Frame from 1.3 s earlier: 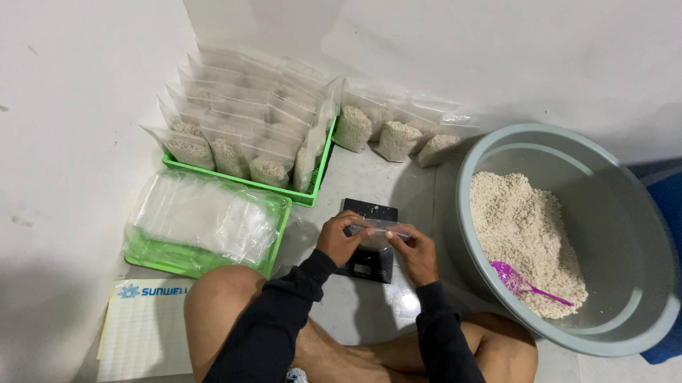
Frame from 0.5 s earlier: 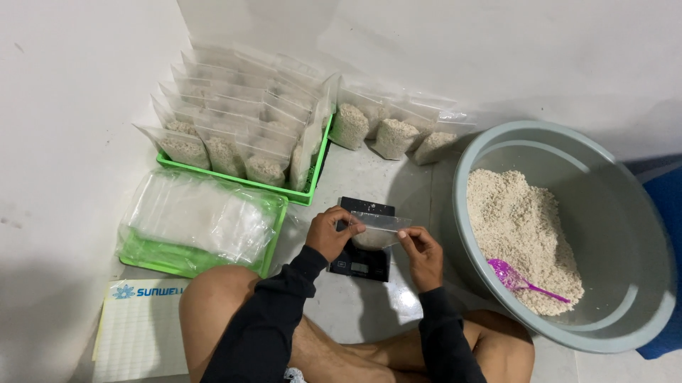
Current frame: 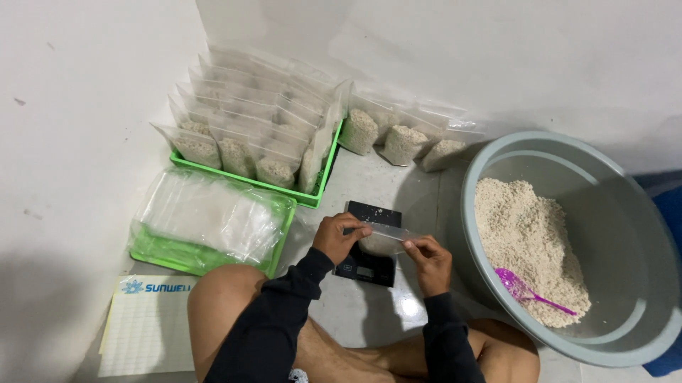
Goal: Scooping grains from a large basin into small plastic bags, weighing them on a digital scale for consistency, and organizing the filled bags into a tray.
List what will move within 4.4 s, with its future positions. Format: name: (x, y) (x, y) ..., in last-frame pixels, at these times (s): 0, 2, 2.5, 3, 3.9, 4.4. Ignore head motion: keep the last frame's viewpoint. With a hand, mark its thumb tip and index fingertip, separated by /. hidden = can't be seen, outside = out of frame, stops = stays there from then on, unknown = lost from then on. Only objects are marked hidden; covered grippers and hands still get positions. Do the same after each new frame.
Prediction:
clear zip bag filled with grains: (383, 239) (220, 31) (227, 29) (224, 51) stops
small clear plastic zip bag: hidden hidden hidden hidden (268, 230) (291, 241)
left hand: (370, 229)/(365, 233) (224, 51)/(203, 26) (216, 39)/(202, 24) (275, 108)/(280, 103) (268, 218)/(256, 197) (258, 215)/(256, 201)

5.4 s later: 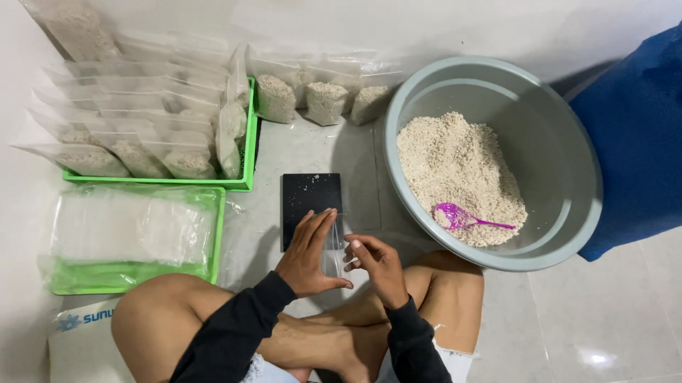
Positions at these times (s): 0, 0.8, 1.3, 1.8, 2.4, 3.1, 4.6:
small clear plastic zip bag: (335, 250) (344, 261) (341, 250) (354, 232) (355, 236) (359, 236) (445, 175)
magenta plastic scoop: (459, 218) (459, 218) (459, 218) (459, 218) (459, 218) (459, 218) (426, 230)
left hand: (353, 288)/(335, 213) (361, 283)/(351, 227) (352, 267)/(344, 216) (318, 216)/(315, 206) (328, 223)/(325, 214) (313, 218)/(317, 226) (448, 200)/(454, 150)
right hand: (354, 242)/(348, 238) (345, 243)/(344, 235) (356, 237)/(341, 223) (378, 233)/(371, 218) (373, 235)/(370, 218) (399, 239)/(388, 225) (457, 232)/(462, 230)

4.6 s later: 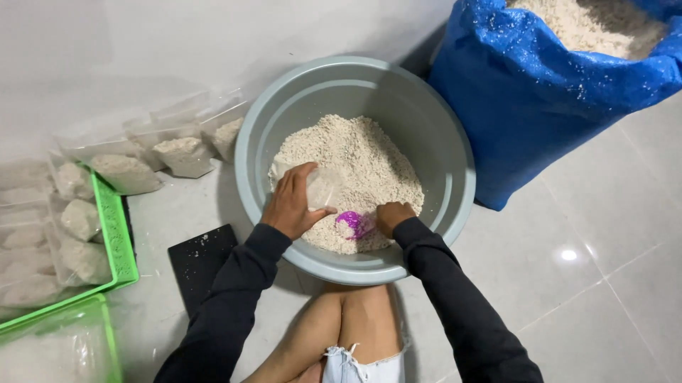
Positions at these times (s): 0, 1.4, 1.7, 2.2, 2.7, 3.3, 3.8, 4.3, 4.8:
small clear plastic zip bag: (319, 189) (326, 195) (337, 189) (344, 198) (309, 183) (314, 191) (317, 193) (320, 190) (315, 194)
magenta plastic scoop: (355, 224) (362, 218) (384, 187) (347, 182) (391, 165) (359, 218) (368, 198) (332, 179) (355, 152)
left hand: (332, 212)/(316, 164) (330, 218)/(322, 165) (347, 212)/(328, 159) (352, 217)/(340, 166) (326, 198)/(299, 155) (323, 216)/(306, 167) (326, 217)/(304, 170) (328, 217)/(307, 169) (320, 211)/(302, 172)
right hand: (378, 220)/(384, 215) (384, 212)/(380, 217) (414, 188)/(407, 189) (373, 189)/(375, 198) (419, 177)/(422, 173) (365, 218)/(366, 218) (389, 197)/(385, 199) (353, 184)/(358, 182) (391, 158)/(394, 159)

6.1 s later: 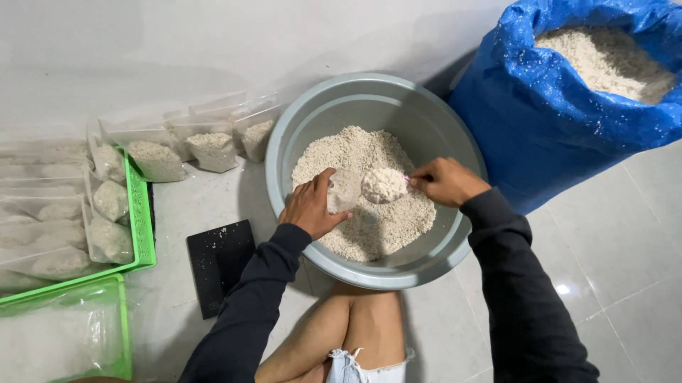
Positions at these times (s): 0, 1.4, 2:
small clear plastic zip bag: (343, 191) (339, 196) (368, 172)
magenta plastic scoop: (387, 184) (375, 231) (375, 231)
left hand: (348, 213)/(333, 171) (322, 206)/(340, 179) (343, 156)/(349, 159)
right hand: (414, 183)/(408, 184) (379, 211)/(382, 198) (398, 178)/(393, 176)

